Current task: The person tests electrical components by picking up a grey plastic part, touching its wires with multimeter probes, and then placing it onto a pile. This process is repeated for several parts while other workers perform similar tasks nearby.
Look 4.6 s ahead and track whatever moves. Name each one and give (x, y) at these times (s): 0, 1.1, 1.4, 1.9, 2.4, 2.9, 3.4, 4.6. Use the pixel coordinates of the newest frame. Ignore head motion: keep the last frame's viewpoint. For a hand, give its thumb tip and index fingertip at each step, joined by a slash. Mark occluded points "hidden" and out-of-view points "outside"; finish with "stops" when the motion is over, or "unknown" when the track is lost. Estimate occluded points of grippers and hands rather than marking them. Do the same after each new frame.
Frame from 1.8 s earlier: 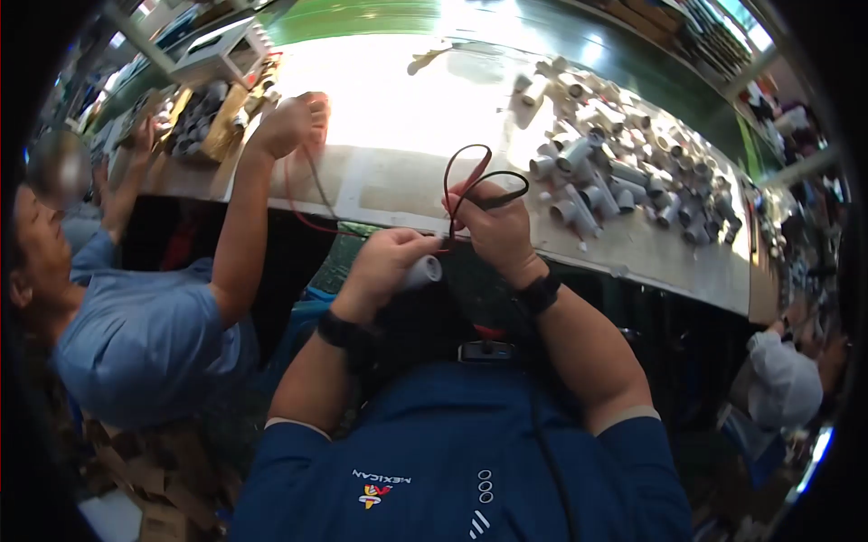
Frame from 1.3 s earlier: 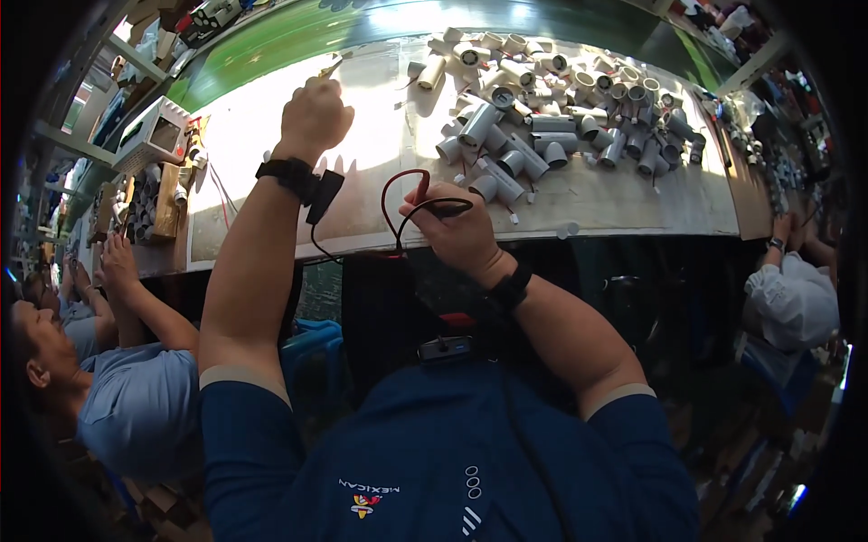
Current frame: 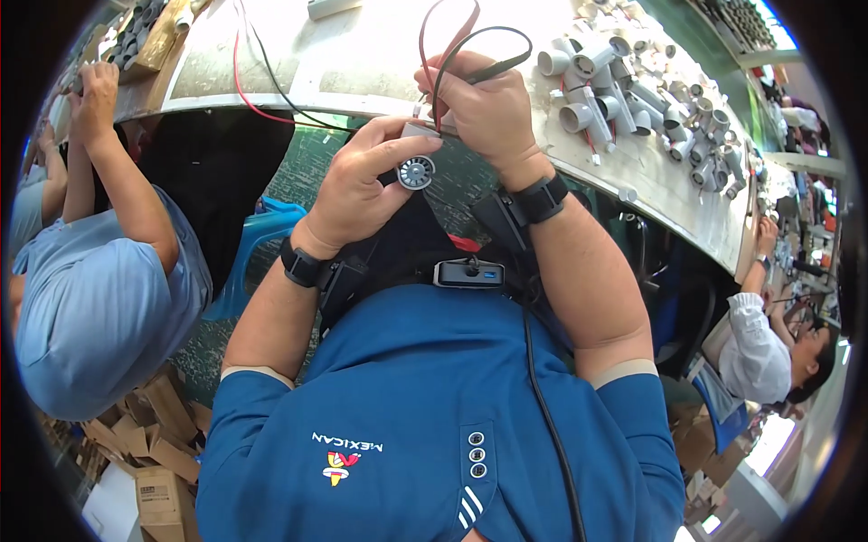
red and black multimeter probes: (464, 75) (450, 83) (447, 86) (445, 84) (440, 82) (414, 85) (430, 87) (601, 108)
grey plastic tube part: (416, 163) (379, 151) (380, 150) (404, 156) (417, 161) (396, 165) (405, 163) (357, 36)
left hand: (416, 174)/(437, 141) (363, 147)/(368, 140) (365, 147)/(369, 142) (391, 136)/(393, 134) (416, 125)/(423, 132) (397, 126)/(409, 125) (407, 128)/(419, 132) (379, 16)/(360, 10)
right hand: (428, 75)/(427, 72) (412, 81)/(411, 77) (415, 83)/(414, 79) (412, 86)/(412, 82) (410, 85)/(409, 90) (391, 91)/(392, 89) (403, 92)/(403, 92) (564, 94)/(559, 90)

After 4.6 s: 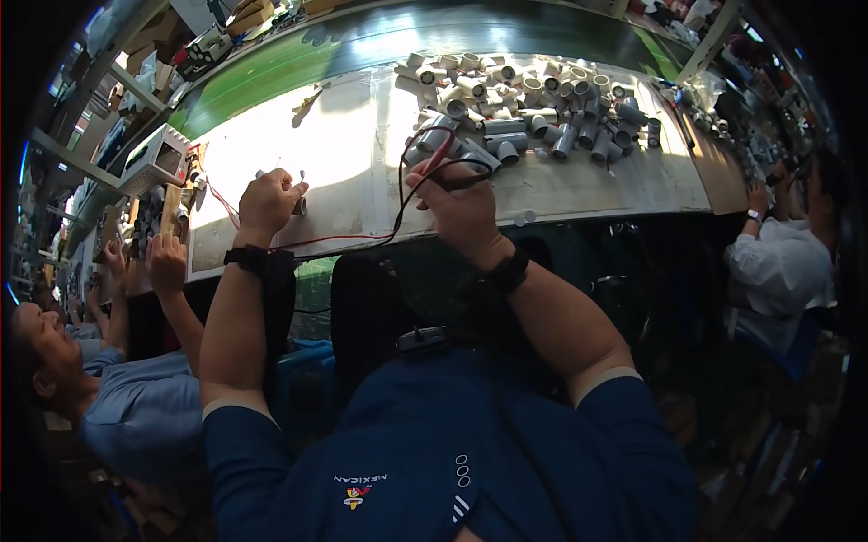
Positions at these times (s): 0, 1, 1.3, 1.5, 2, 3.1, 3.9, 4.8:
red and black multimeter probes: (445, 171) (470, 163) (428, 171) (443, 179) (501, 121) (376, 196) (378, 201) (376, 206)
grey plastic tube part: hidden (331, 249) (365, 271) (367, 272) (373, 270) (380, 276) stops
left hand: (300, 182)/(289, 181) (330, 235)/(329, 224) (353, 259)/(360, 256) (350, 259)/(364, 259) (349, 255)/(374, 249) (365, 255)/(387, 254) (377, 243)/(394, 252) (378, 243)/(391, 250)
right hand: (410, 181)/(409, 180) (433, 172)/(432, 171) (415, 183)/(423, 187) (432, 203)/(441, 207) (492, 138)/(505, 140) (356, 220)/(359, 218) (359, 226)/(361, 223) (359, 229)/(361, 226)

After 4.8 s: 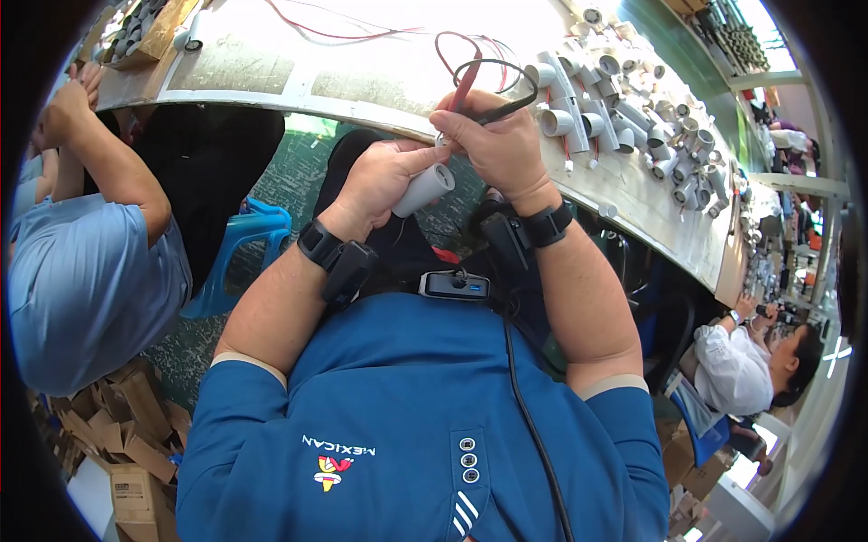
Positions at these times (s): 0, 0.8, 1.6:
red and black multimeter probes: (475, 103) (471, 108) (593, 74)
grey plastic tube part: (423, 190) (424, 189) (356, 120)
left hand: (443, 144)/(447, 158) (439, 149)/(447, 155) (366, 84)/(365, 96)
right hand: (438, 118)/(439, 114) (436, 122)/(439, 120) (542, 68)/(536, 65)

